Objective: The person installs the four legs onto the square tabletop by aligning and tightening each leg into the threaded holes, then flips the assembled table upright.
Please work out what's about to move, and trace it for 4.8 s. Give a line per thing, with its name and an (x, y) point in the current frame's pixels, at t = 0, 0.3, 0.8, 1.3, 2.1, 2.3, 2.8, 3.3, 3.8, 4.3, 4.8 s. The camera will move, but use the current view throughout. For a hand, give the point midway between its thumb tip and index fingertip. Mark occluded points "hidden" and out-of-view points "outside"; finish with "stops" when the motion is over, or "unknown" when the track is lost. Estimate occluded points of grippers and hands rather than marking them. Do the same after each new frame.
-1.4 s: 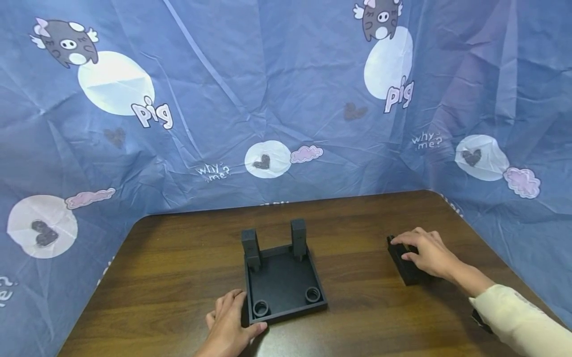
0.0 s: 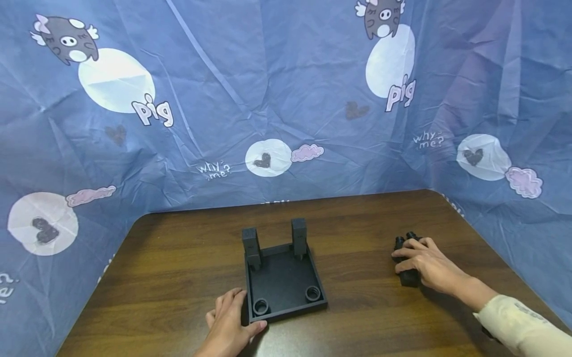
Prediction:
black square table leg: (406, 263) (405, 263) (391, 252) (380, 254) (367, 243) (362, 243) (349, 246) (336, 250) (322, 268) (315, 274) (312, 279)
right hand: (397, 264) (397, 262) (384, 249) (371, 250) (359, 239) (356, 238) (343, 240) (332, 244) (317, 258) (311, 265) (308, 269)

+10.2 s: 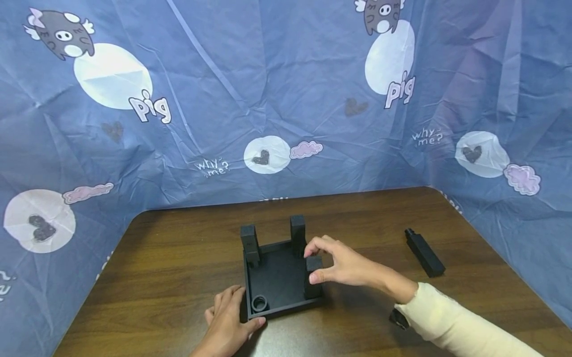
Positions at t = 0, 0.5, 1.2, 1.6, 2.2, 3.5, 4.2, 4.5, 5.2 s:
right hand: (303, 263) (306, 265) (304, 261) (307, 264) (306, 262) (318, 259) (363, 246) (380, 242) (418, 249)

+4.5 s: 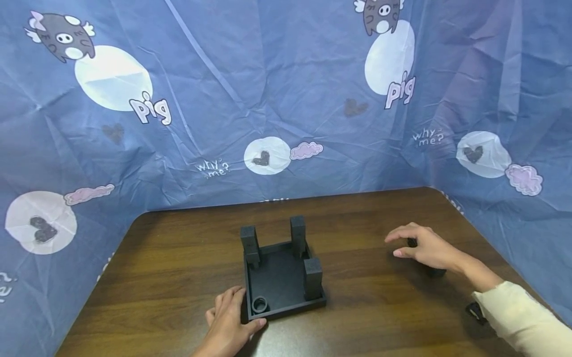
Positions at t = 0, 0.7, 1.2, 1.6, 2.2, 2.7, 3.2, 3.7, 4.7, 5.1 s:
black square table leg: (427, 256) (426, 254) (427, 255) (428, 256) (428, 257) (414, 242) (399, 232) (386, 232) (347, 232) (322, 232)
right hand: (381, 243) (419, 249) (425, 261) (424, 264) (422, 260) (404, 238) (395, 223) (381, 223) (345, 222) (321, 223)

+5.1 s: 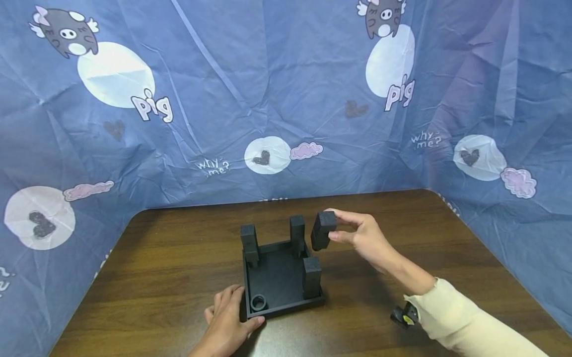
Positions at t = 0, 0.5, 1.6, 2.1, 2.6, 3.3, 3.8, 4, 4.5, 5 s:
black square table leg: (324, 230) (295, 239) (251, 277) (251, 287) (254, 285) stops
right hand: (321, 222) (292, 233) (247, 261) (246, 271) (250, 270) (251, 274) (246, 276) (248, 277) (245, 275) (249, 278)

